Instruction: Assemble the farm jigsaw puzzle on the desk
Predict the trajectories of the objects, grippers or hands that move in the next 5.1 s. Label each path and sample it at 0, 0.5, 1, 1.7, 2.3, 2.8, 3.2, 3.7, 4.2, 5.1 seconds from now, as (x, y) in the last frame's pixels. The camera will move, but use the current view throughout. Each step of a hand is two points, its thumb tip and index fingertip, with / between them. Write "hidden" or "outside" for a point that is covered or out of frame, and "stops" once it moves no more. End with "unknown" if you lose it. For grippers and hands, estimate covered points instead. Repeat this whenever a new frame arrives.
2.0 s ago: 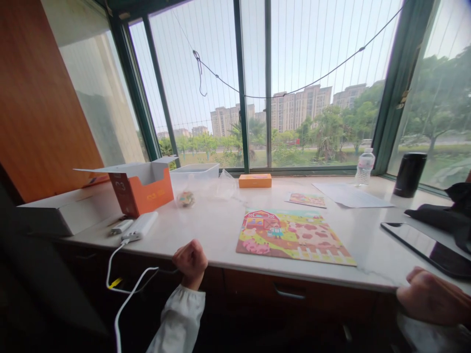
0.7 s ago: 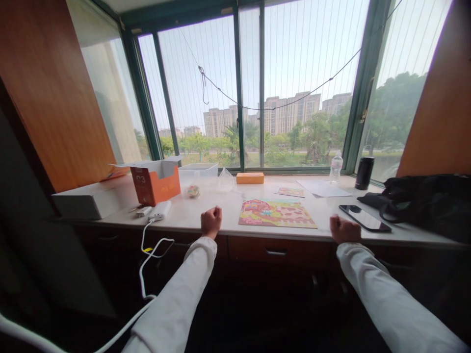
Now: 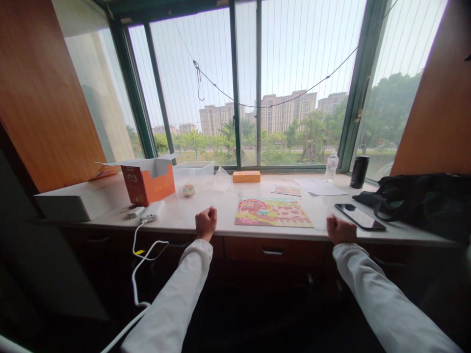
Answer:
left hand: (213, 208)/(214, 220) (211, 209)/(210, 223) (217, 208)/(215, 221) (262, 223)/(263, 219) (257, 222)/(256, 211) (259, 221)/(259, 212) (226, 226)/(228, 220) (228, 226)/(229, 226) (229, 227)/(231, 228) (203, 206)/(199, 218)
right hand: (330, 217)/(331, 227) (340, 220)/(339, 233) (342, 218)/(340, 231) (306, 221)/(305, 221) (282, 223)/(282, 213) unknown

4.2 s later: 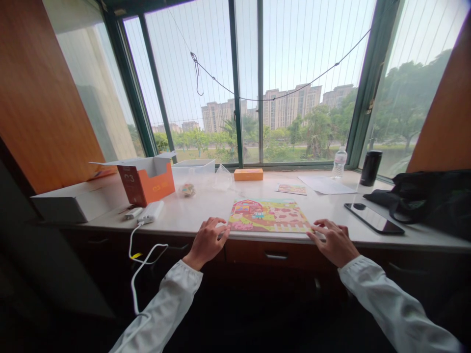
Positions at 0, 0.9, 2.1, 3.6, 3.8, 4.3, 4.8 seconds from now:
left hand: (228, 230)/(231, 230) (201, 207)/(197, 220) (195, 208)/(195, 219) (195, 207)/(197, 217) (197, 207)/(198, 218) (198, 207)/(199, 218) (199, 207)/(201, 215)
right hand: (309, 233)/(308, 230) (337, 214)/(338, 229) (340, 216)/(340, 226) stops

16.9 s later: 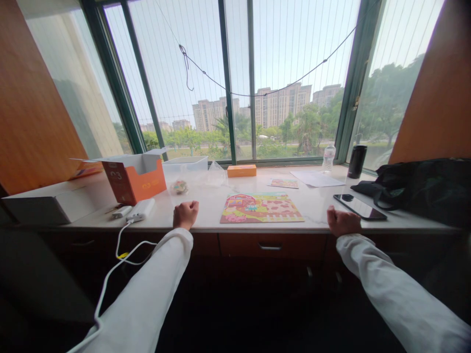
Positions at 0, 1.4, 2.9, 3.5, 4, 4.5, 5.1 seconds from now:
left hand: (195, 203)/(196, 210) (195, 202)/(196, 211) (199, 204)/(198, 212) (228, 214)/(228, 215) (223, 231)/(228, 225) (220, 227)/(222, 222) (218, 230)/(220, 222)
right hand: (329, 208)/(331, 219) (327, 208)/(329, 220) (316, 206)/(319, 214) (274, 197)/(277, 194) (289, 189)/(285, 190) (290, 192)/(286, 192) (286, 192)/(282, 193)

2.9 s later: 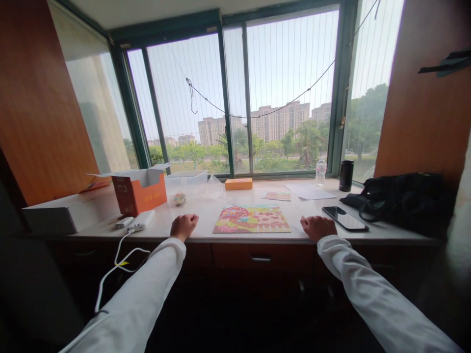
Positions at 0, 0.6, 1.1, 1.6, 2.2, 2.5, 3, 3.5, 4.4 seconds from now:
left hand: (196, 216)/(194, 223) (221, 224)/(221, 225) (215, 241)/(221, 235) (213, 237)/(216, 233) (211, 239)/(214, 233) (209, 240)/(211, 233) stops
right hand: (304, 218)/(307, 226) (267, 210)/(270, 207) (282, 201)/(278, 203) (283, 204)/(280, 205) (280, 205)/(276, 206) (276, 206)/(273, 207) (271, 209)/(272, 205) (270, 215)/(267, 207) (273, 216)/(273, 210)

